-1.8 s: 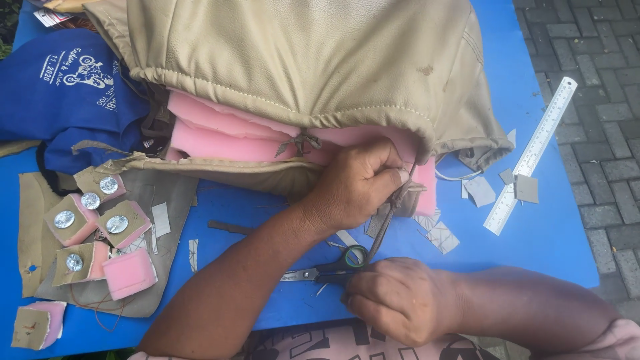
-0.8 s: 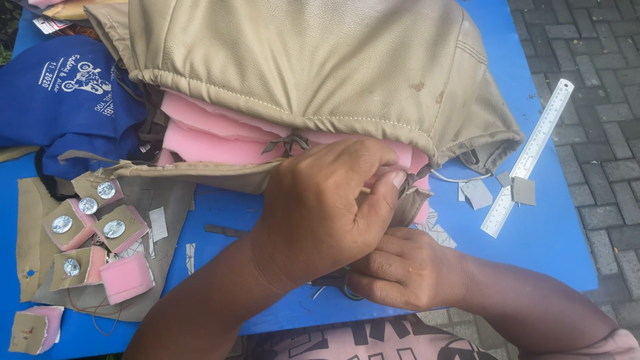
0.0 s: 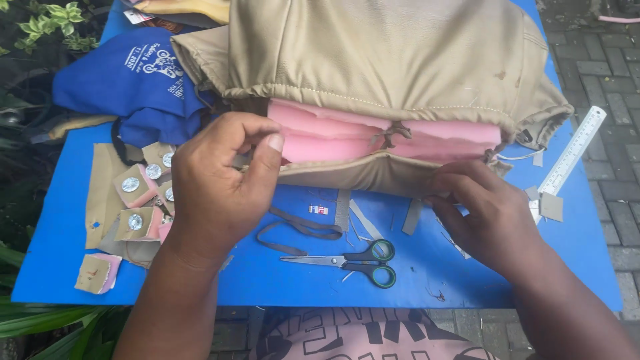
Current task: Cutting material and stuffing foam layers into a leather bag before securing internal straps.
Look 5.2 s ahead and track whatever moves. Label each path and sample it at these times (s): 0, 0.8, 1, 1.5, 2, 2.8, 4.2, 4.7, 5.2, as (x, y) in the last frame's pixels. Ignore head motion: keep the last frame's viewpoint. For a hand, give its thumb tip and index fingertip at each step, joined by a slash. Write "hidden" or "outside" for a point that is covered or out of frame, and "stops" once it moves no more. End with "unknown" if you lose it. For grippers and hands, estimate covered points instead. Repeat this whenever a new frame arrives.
beige leather bag stuffed with pink foam: (375, 85) (371, 89) (373, 87) (375, 85) (373, 86) (372, 84) (381, 92) (384, 93) (389, 98)
left hand: (276, 138)/(280, 134) (295, 139)/(271, 145) (278, 138)/(269, 149) (283, 127)/(278, 116) (284, 130)/(287, 77) (264, 121)/(276, 110) (264, 157)/(270, 157) (280, 156)/(291, 153) (275, 167)/(292, 176)
right hand: (430, 194)/(431, 187) (355, 168)/(340, 167) (356, 167)/(339, 166) (348, 171)/(339, 164) (351, 172)/(340, 166) (352, 168)/(341, 163) (274, 189)/(279, 177) (265, 188)/(268, 183) (279, 169)/(248, 174)

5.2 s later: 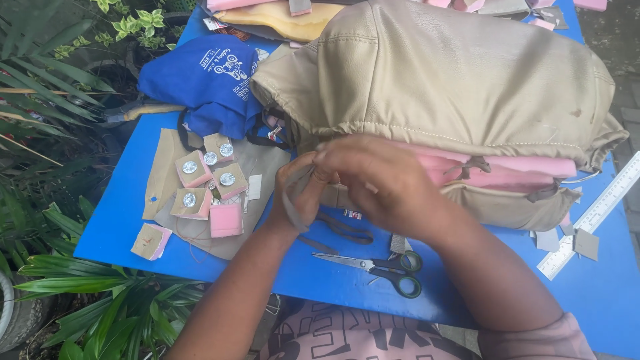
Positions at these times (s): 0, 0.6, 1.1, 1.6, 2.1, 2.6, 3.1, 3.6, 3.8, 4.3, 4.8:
beige leather bag stuffed with pink foam: (445, 115) (440, 116) (438, 113) (438, 113) (428, 115) (432, 110) (433, 115) (428, 118) (430, 119) (431, 116) (437, 114)
left hand: (327, 165)/(338, 177) (320, 159)/(328, 154) (317, 166)/(326, 155) (322, 177)/(335, 166) (325, 179)/(336, 175) (328, 183)/(326, 189) (314, 175)/(326, 164) (288, 142)/(292, 136) (283, 151)/(297, 151) (303, 150)/(297, 166) (326, 150)/(330, 147)
right hand: (340, 165)/(315, 164) (348, 164)/(344, 169) (340, 168)/(340, 158) (308, 206)/(307, 168) (341, 191)/(322, 157) (333, 192)/(324, 194) (338, 194)/(339, 179) (376, 220)/(368, 224) (388, 196)/(380, 192) (392, 191)/(379, 186) (378, 189)/(376, 185)

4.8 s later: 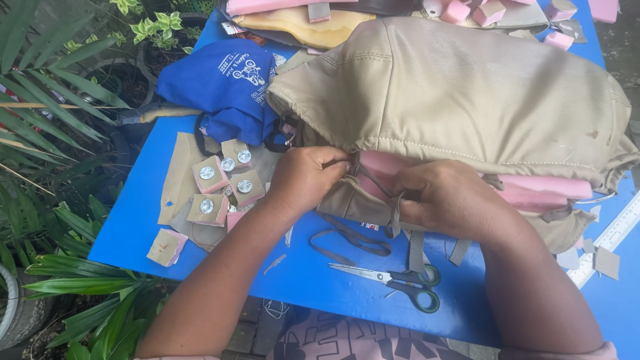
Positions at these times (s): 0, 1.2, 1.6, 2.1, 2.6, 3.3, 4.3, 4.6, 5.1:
beige leather bag stuffed with pink foam: (462, 130) (465, 134) (460, 134) (459, 136) (463, 140) (465, 142) (474, 130) (471, 124) (472, 122)
left hand: (346, 162)/(350, 158) (358, 190)/(342, 201) (354, 185)/(351, 184) (341, 181)/(348, 175) (342, 167)/(345, 167) (334, 224)/(357, 225) (347, 143)/(360, 130) (311, 151)/(312, 146) (331, 147)/(325, 121)
right hand: (400, 204)/(397, 200) (348, 191)/(349, 180) (355, 180)/(371, 184) (372, 186)/(361, 177) (361, 166)/(356, 165) (406, 178)/(411, 164) (449, 142)/(474, 106) (448, 144)/(476, 110) (448, 142)/(477, 113)

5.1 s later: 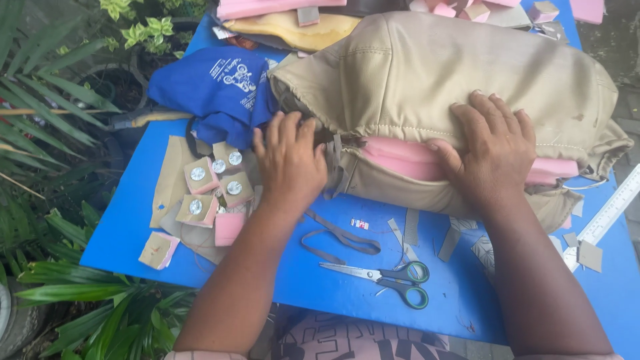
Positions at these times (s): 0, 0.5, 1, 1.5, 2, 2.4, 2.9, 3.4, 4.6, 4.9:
beige leather bag stuffed with pink foam: (452, 120) (458, 114) (464, 112) (462, 115) (449, 116) (449, 110) (450, 115) (451, 120) (444, 119) (444, 121)
left hand: (319, 148)/(312, 123) (358, 161)/(344, 130) (339, 159)/(336, 134) (344, 151)/(341, 137) (324, 146)/(325, 145) (322, 144)/(323, 142) (346, 170)/(343, 157) (342, 163)/(342, 163) (338, 160)/(340, 171) (336, 161)/(338, 173)
right hand: (430, 140)/(457, 111) (422, 189)/(441, 131) (421, 189)/(435, 166) (417, 169)/(432, 164) (353, 164)/(353, 162) (340, 164)/(342, 150) (362, 139)/(362, 147) (398, 121)/(386, 137) (352, 162)/(359, 160) (363, 162)/(364, 169)

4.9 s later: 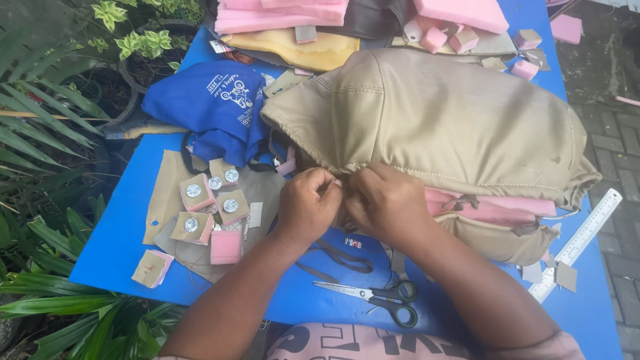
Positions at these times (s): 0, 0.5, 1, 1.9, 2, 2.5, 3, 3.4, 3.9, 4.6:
beige leather bag stuffed with pink foam: (438, 152) (441, 148) (444, 151) (443, 161) (446, 162) (451, 158) (463, 160) (466, 152) (450, 154) (437, 152)
left hand: (332, 181)/(334, 192) (331, 179)/(334, 192) (332, 180)/(335, 192) (352, 288)/(377, 250) (352, 279)/(376, 248) (453, 215)/(443, 218) (482, 209)/(466, 218) (459, 220)/(474, 194) (501, 251)/(510, 245) (500, 245)/(493, 240)
right hand: (359, 185)/(360, 191) (351, 177)/(352, 183) (360, 179)/(352, 181) (385, 216)/(382, 217) (453, 213)/(450, 218) (479, 212)/(480, 212) (458, 217)/(476, 211) outside/(526, 359) (580, 214)/(564, 208) (546, 232)/(532, 228)

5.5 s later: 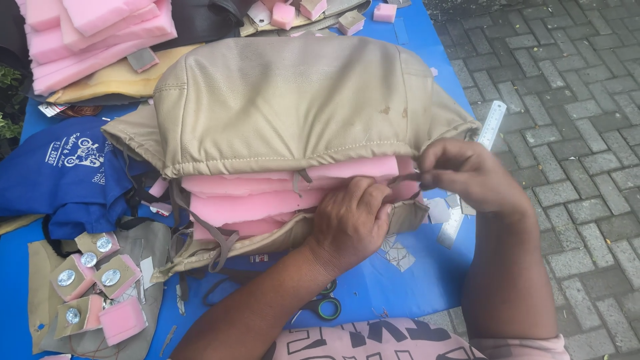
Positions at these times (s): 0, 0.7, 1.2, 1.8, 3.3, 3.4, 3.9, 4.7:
beige leather bag stuffed with pink foam: (290, 145) (295, 158) stops
left hand: (386, 203)/(385, 192) (407, 325)/(406, 290) (400, 180)/(405, 186) (409, 189)/(402, 175) (407, 174)/(404, 160) (403, 171)/(402, 163) (398, 181)/(398, 178) (394, 163)/(391, 167)
right hand: (423, 177)/(421, 171) (421, 174)/(436, 185) (427, 166)/(429, 187) (422, 158)/(415, 177) (424, 157)/(416, 158) (419, 160)/(414, 160) (422, 156)/(420, 160) (408, 160)/(405, 159)

